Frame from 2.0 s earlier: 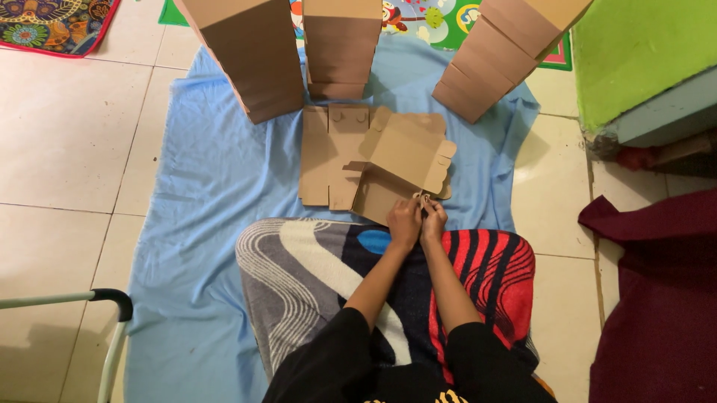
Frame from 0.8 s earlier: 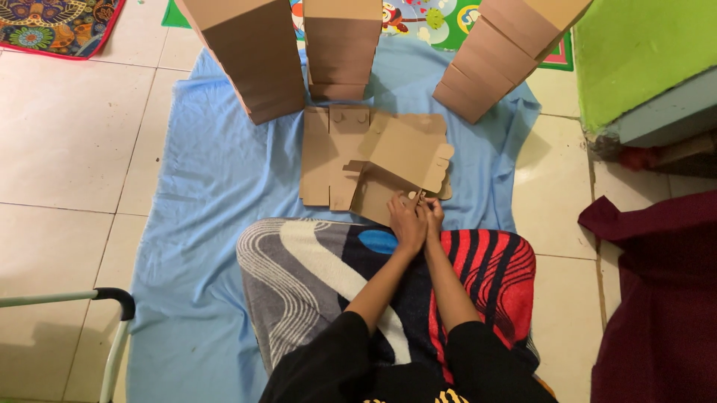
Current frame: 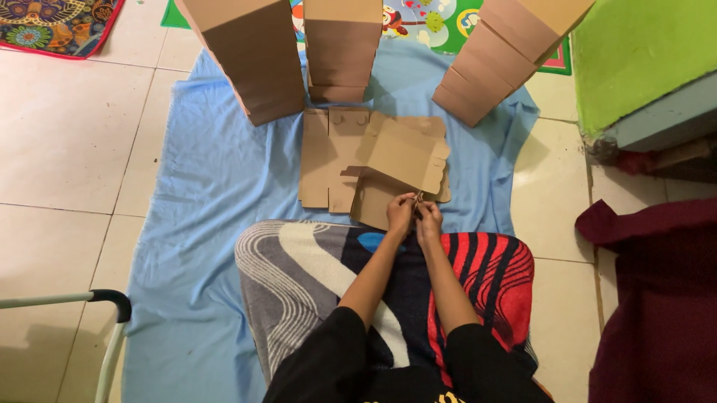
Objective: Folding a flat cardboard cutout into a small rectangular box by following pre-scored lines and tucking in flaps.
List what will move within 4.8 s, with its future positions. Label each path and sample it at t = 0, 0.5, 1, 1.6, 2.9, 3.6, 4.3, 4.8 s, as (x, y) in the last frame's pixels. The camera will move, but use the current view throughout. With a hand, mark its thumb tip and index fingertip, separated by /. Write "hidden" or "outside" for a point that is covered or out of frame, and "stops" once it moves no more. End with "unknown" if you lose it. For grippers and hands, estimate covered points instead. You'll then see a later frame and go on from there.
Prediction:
left hand: (414, 199)/(414, 194) (410, 214)/(403, 186) (502, 353)/(499, 351) (525, 374)/(529, 379) (375, 177)/(369, 169) (362, 195)/(357, 194) (367, 203)/(360, 196) (364, 195)/(361, 194)
right hand: (416, 196)/(417, 199) (415, 196)/(416, 202) (415, 198)/(414, 207) (418, 197)/(417, 211) (416, 202)/(416, 207) (425, 197)/(431, 201) (355, 169)/(356, 164) (371, 163)/(371, 163)

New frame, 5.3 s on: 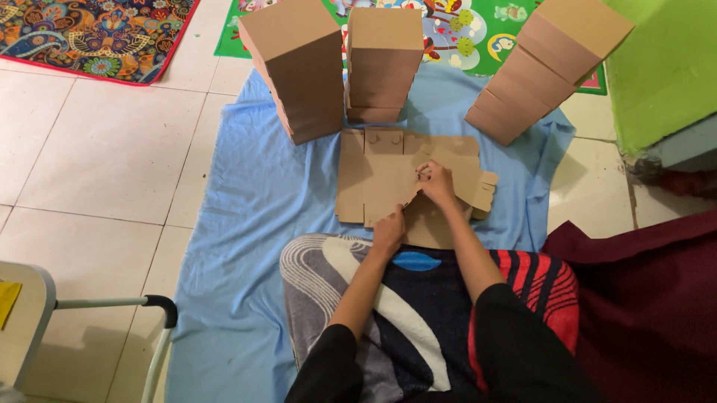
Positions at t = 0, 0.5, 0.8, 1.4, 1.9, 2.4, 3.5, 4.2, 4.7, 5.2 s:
right hand: (421, 180)/(419, 172) (426, 179)/(427, 178) (410, 196)/(410, 190) (412, 209)/(415, 202) (415, 208)/(413, 204) (415, 209)/(414, 206) (409, 212)/(414, 206) (409, 218)/(407, 211) (474, 203)/(492, 196) (477, 201)/(486, 191)

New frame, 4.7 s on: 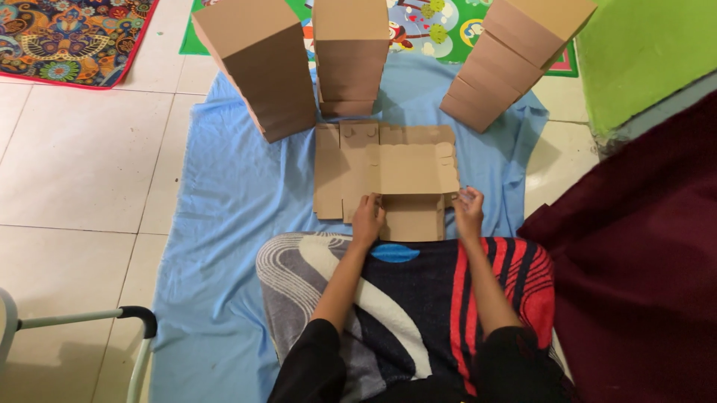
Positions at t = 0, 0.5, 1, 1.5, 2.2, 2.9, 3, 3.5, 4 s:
brown cardboard box cutout: (412, 191) (414, 191) (420, 195) (408, 207) (401, 208) (399, 210) (397, 208) (389, 206) (388, 208)
left hand: (380, 210)/(380, 196) (380, 210)/(383, 197) (380, 213)/(380, 196) (373, 223)/(371, 198) (378, 217)/(370, 196) (438, 221)/(429, 217) (430, 223)/(424, 220) (415, 220)/(416, 215) (416, 223)/(418, 218)
right hand: (452, 196)/(469, 188) (454, 194)/(463, 183) (459, 193)/(467, 180) (447, 198)/(453, 192) (443, 203)/(445, 198) (431, 209)/(431, 203) (434, 207)/(434, 205) (427, 211)/(422, 210) (422, 213)/(420, 214)

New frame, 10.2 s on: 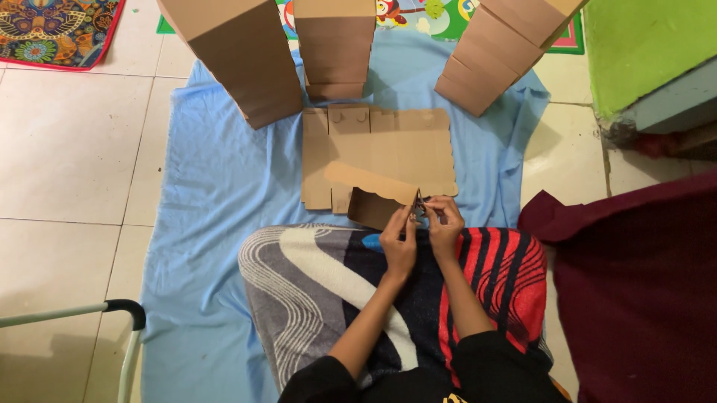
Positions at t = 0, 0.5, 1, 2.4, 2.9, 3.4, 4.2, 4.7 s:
left hand: (415, 216)/(413, 203) (406, 217)/(413, 205) (407, 221)/(415, 207) (357, 210)/(332, 189) (349, 197)/(345, 184) (347, 193)/(348, 185) (352, 194)/(354, 194) (353, 194)/(357, 194)
right hand: (424, 203)/(424, 204) (420, 204)/(419, 205) (422, 205)/(424, 205) (432, 205)/(432, 187) (430, 204)/(433, 187) (430, 208)/(449, 201) (370, 207)/(371, 203) (368, 204)/(372, 205)

